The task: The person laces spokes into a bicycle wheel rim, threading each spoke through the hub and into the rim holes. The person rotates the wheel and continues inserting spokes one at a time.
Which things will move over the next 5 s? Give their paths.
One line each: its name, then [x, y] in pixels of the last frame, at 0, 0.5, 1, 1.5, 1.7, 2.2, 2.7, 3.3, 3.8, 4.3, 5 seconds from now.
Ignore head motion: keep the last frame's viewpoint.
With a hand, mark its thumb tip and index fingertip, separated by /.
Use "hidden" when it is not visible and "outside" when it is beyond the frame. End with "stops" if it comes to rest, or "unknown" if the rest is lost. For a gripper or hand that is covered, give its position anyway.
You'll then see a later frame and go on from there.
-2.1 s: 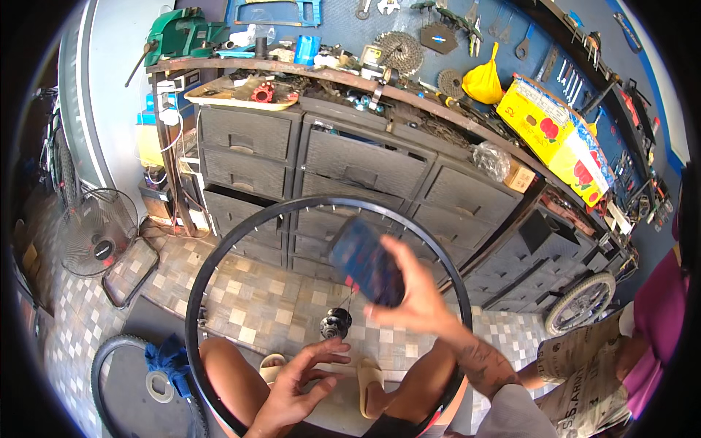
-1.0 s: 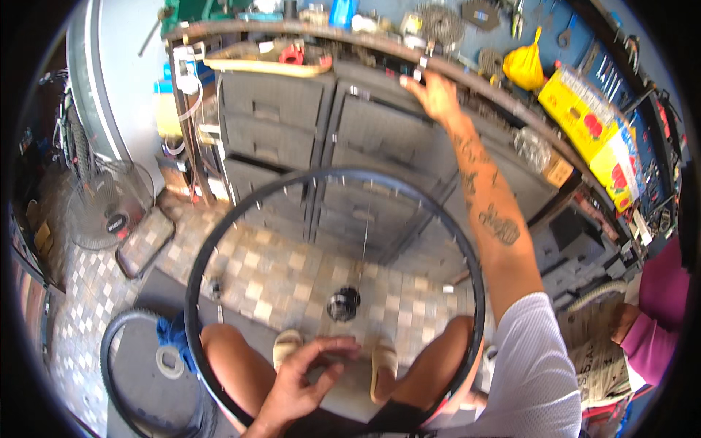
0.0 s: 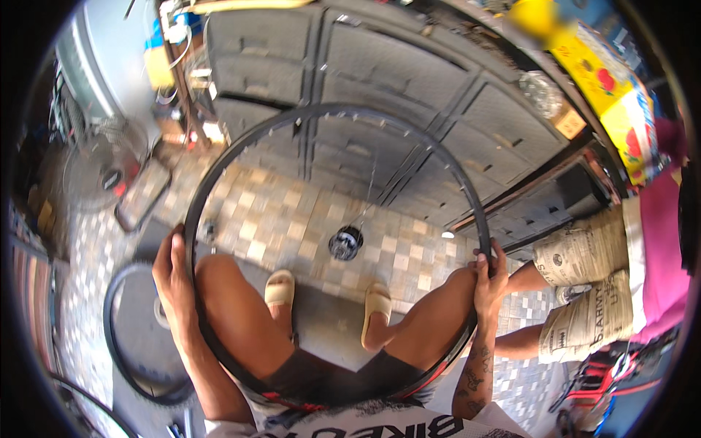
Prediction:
black bicycle rim: [337, 258] [372, 264] [366, 254] [395, 259] [395, 257] [367, 261] [352, 259] stops
black wheel hub: [345, 243] [345, 243] [345, 243] [345, 243] [345, 243] [345, 243] [345, 243] [345, 243] [345, 243] [372, 260] [375, 271]
thin black spoke: hidden hidden hidden hidden hidden hidden hidden [391, 294] [436, 264] [402, 233] [375, 227]
thin black spoke: hidden hidden hidden hidden hidden hidden hidden [372, 310] [328, 226] [357, 232] [361, 239]
left hand: [176, 236]/[180, 229] [207, 289]/[210, 275] [178, 250]/[174, 239] [231, 320]/[228, 320] [246, 331]/[238, 328] [231, 329]/[229, 332] [212, 316]/[211, 318] [345, 332]/[343, 328] [335, 235]/[329, 236] [360, 252]/[355, 253] [366, 267]/[362, 258]
right hand: [482, 256]/[492, 242] [499, 249]/[508, 235] [478, 254]/[499, 239] [507, 243]/[522, 230] [505, 239]/[519, 228] [498, 245]/[515, 231] [495, 244]/[510, 229] [361, 320]/[357, 313] [471, 253]/[470, 247] [414, 217]/[411, 220] [367, 230]/[362, 236]

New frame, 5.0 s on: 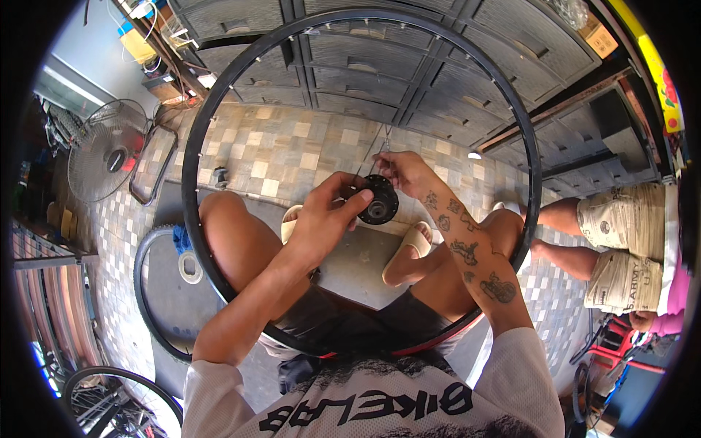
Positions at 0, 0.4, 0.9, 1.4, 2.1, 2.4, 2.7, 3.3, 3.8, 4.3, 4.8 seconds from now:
black wheel hub: [376, 200] [377, 201] [376, 190] [383, 201] [373, 204] [377, 209] [396, 225] [381, 222] [378, 217] [374, 219] [368, 207]
thin black spoke: [387, 148] [392, 168] [394, 168] [459, 174] [451, 168] [455, 193] [466, 173] [464, 168] [457, 155] [440, 202] [440, 202]
thin black spoke: [363, 162] [374, 167] [374, 164] [380, 167] [363, 170] [361, 163] [358, 173] [343, 182] [339, 180] stops
left hand: [369, 196]/[367, 184] [372, 202]/[377, 181] [371, 201]/[372, 171] [377, 197]/[377, 185] [379, 183]/[359, 197] [376, 178]/[354, 194] [385, 190]/[366, 210] [370, 197]/[353, 214] [368, 193]/[351, 213] [367, 197]/[351, 215] [360, 194]/[352, 209]
right hand: [378, 153]/[374, 159] [392, 159]/[395, 154] [381, 230]/[372, 215] [589, 173]/[584, 146] [528, 169]/[542, 157] [531, 174]/[528, 170] [531, 120]/[528, 118] [505, 91]/[508, 78] [482, 66]/[474, 59] [476, 79]/[473, 64] [480, 85]/[487, 61]

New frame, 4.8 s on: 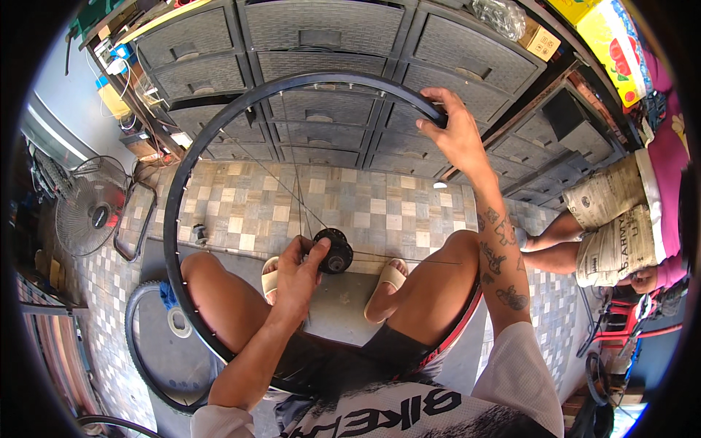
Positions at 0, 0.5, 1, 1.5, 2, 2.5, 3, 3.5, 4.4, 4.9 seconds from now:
black wheel hub: [332, 251] [324, 233] stops
thin black spoke: [300, 230] [295, 224] [253, 221] [289, 203] [362, 205] [356, 175] [360, 180] [360, 183] [364, 177] [383, 210]
left hand: [325, 240]/[320, 254] [311, 236]/[312, 240] [267, 235]/[279, 226] [303, 208]/[319, 184] [357, 209]/[361, 182] [379, 145]/[380, 150] [382, 149]/[383, 155] [382, 151]/[383, 157] [384, 145]/[385, 153] [411, 149]/[403, 161]
right hand: [423, 120]/[427, 95] [423, 118]/[424, 99] [370, 217]/[368, 214] [363, 228]/[352, 213] [422, 146]/[400, 146] [426, 106]/[426, 83] [423, 114]/[421, 94] stops

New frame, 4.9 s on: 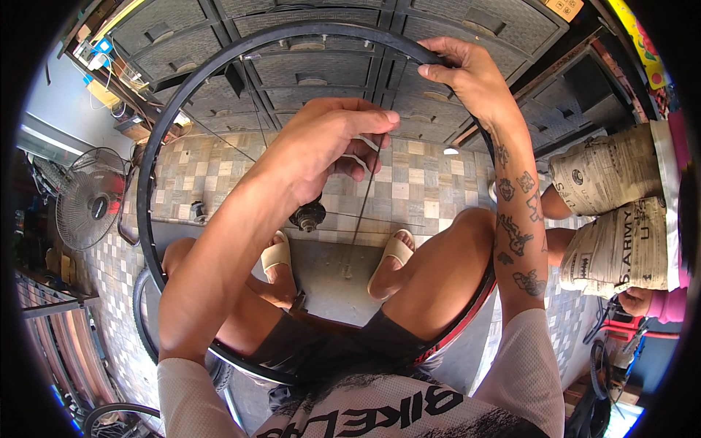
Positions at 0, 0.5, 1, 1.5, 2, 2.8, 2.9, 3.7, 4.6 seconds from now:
black bicycle rim: [321, 205] [322, 205] [321, 205] [313, 220] stops
thin black spoke: [367, 192] [354, 187] [338, 181] [346, 175] [345, 178] [258, 206] [252, 207] [301, 139] hidden
left hand: [402, 114]/[394, 129] [397, 111]/[390, 125] [389, 121]/[371, 128] [380, 117]/[379, 129] [373, 114]/[378, 129] [268, 176]/[292, 175] [261, 170]/[283, 168] [316, 137]/[318, 135] [318, 170]/[322, 168]
right hand: [421, 68]/[416, 50] [421, 68]/[416, 50] [418, 58]/[420, 43] [408, 56]/[394, 60] [407, 59]/[398, 63] [408, 69]/[400, 71] [408, 70]/[400, 72] [406, 62]/[396, 66] [377, 185]/[364, 196]

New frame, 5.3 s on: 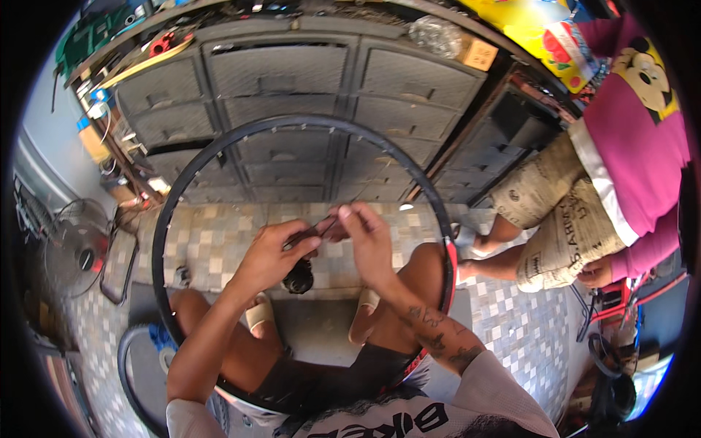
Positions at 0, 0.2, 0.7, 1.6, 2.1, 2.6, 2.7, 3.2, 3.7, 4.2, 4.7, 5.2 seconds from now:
thin black spoke: [326, 224] [313, 222] [318, 202] [325, 193] [327, 194] [327, 187] [327, 188] [325, 186] [325, 181] [325, 176] [324, 171] [324, 182]
thin black spoke: [310, 230] [307, 215] [303, 203] [313, 197] [315, 193] [318, 190] [318, 189] [320, 188] [319, 187] [322, 189] [319, 195] [315, 210]
left hand: [314, 238]/[311, 239] [309, 230]/[304, 236] [310, 219]/[301, 231] [314, 212]/[305, 221] [319, 213]/[309, 222] [320, 211]/[310, 220] [318, 210]/[309, 220] [318, 209]/[308, 219] [318, 209]/[309, 220] [320, 208]/[309, 220] [321, 207]/[309, 219] [310, 213]/[306, 218]
right hand: [342, 210]/[330, 216] [337, 187]/[327, 192] [362, 137]/[350, 139] [360, 137]/[353, 139] [361, 137]/[354, 139] [360, 135]/[352, 138] [360, 135]/[351, 138] [362, 132]/[350, 136] [362, 132]/[352, 136] [361, 132]/[353, 136] [359, 132]/[352, 138] [321, 198]/[318, 198]

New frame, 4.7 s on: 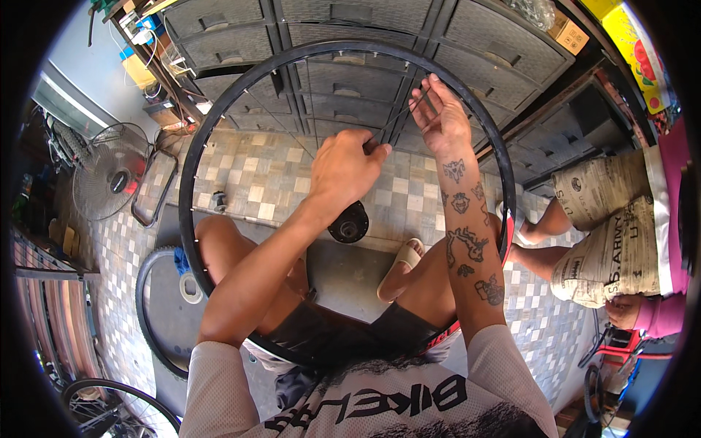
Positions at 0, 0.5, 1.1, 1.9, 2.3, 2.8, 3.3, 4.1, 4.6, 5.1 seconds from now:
black wheel hub: [348, 222] [348, 222] [351, 212] [353, 204] [355, 211] [358, 215] [360, 218] [358, 225] [361, 222] [364, 222]
thin black spoke: [393, 109] [391, 121] [376, 158] stops
thin black spoke: [383, 134] [376, 149] [370, 200] [308, 268] [316, 288] [313, 275] [285, 226] [355, 284] [337, 259] [382, 238]
left hand: [383, 147]/[368, 158] [369, 151]/[364, 156] [361, 199]/[375, 190] [323, 251]/[328, 238] [330, 267]/[338, 253] [332, 260]/[337, 247] [306, 226]/[306, 216] [343, 298]/[363, 276] [344, 242]/[370, 184] [361, 245]/[367, 198]
right hand: [436, 77]/[428, 83] [385, 137]/[381, 137] [405, 151]/[394, 162] [369, 218]/[368, 207] [371, 225]/[375, 212] [372, 228]/[378, 213] [373, 231]/[380, 215] [372, 239]/[383, 219] [373, 237]/[383, 219] [387, 212]/[386, 212]

